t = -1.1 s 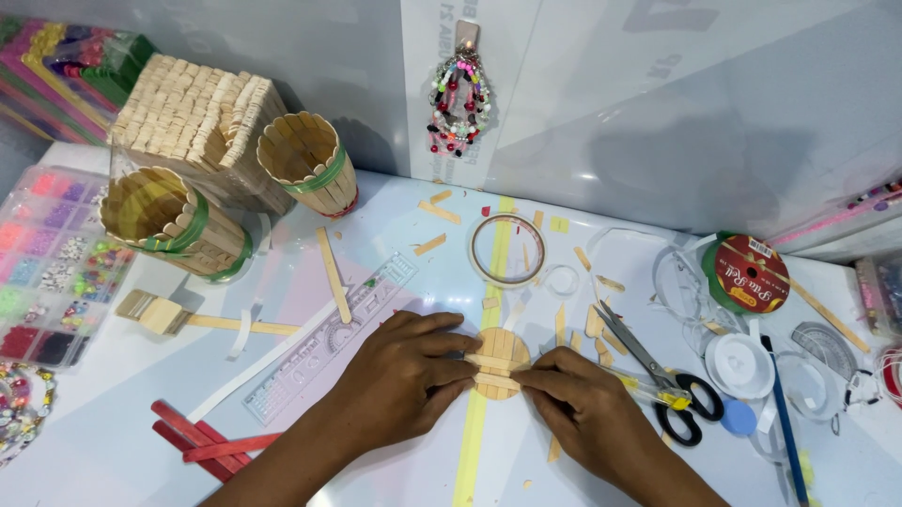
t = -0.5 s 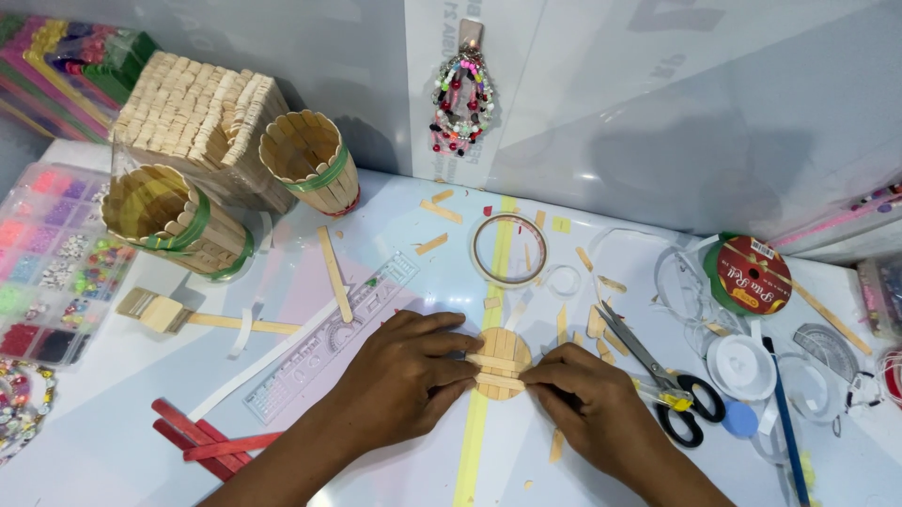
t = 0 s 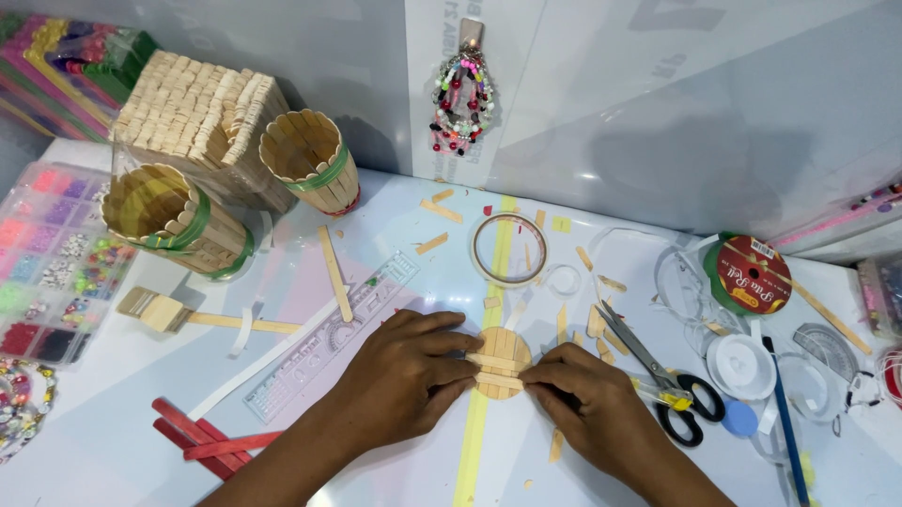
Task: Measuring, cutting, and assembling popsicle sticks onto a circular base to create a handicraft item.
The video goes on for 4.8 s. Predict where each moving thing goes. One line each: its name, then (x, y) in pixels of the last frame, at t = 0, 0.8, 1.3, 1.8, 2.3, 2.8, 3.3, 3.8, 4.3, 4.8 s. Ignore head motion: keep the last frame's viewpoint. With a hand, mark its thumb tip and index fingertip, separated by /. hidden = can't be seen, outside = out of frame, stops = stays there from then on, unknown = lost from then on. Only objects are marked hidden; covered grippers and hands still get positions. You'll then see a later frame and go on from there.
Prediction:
round popsicle-stick base: (499, 363) (500, 363) (501, 362) (501, 362) (501, 362) (501, 363) (499, 362) (501, 363) (509, 373) (531, 395)
short cut popsicle stick piece: (499, 380) (495, 379) (496, 379) (498, 379) (498, 379) (498, 379) (496, 378) (499, 378) (508, 390) (531, 412)
left hand: (473, 378)/(475, 374) (458, 366)/(479, 361) (470, 374)/(477, 363) (472, 374)/(475, 360) (472, 373)/(476, 363) (467, 370)/(474, 374) (458, 370)/(479, 365) (474, 373)/(478, 373) (479, 394)/(497, 397) (506, 426)/(517, 419)
right hand: (531, 391)/(518, 375) (530, 392)/(519, 376) (530, 392)/(520, 376) (529, 390)/(518, 377) (529, 390)/(518, 377) (530, 390)/(519, 378) (529, 391)/(519, 379) (529, 392)/(521, 377) (532, 409)/(518, 386) (541, 441)/(539, 418)

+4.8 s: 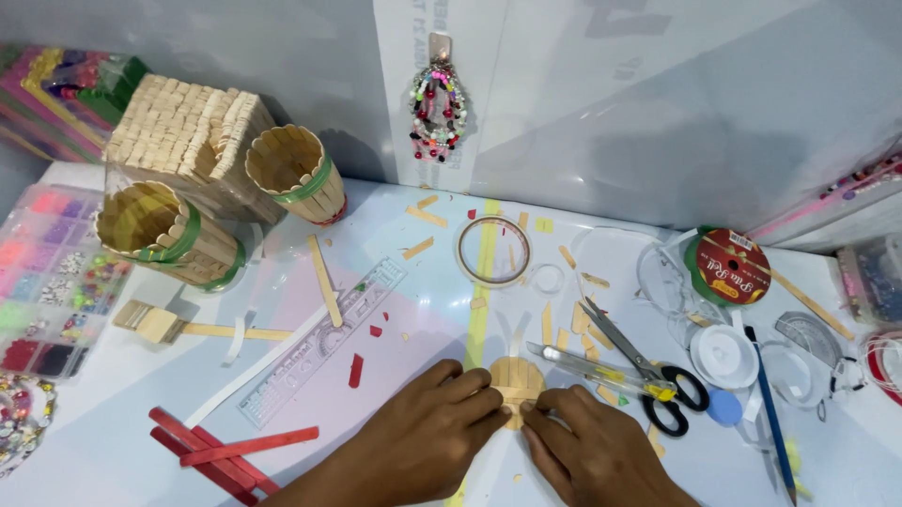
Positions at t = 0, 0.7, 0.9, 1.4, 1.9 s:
left hand: (489, 420)/(501, 413) (486, 423)/(481, 411) (457, 413)/(470, 397) (497, 418)/(495, 420) (499, 413)/(500, 413)

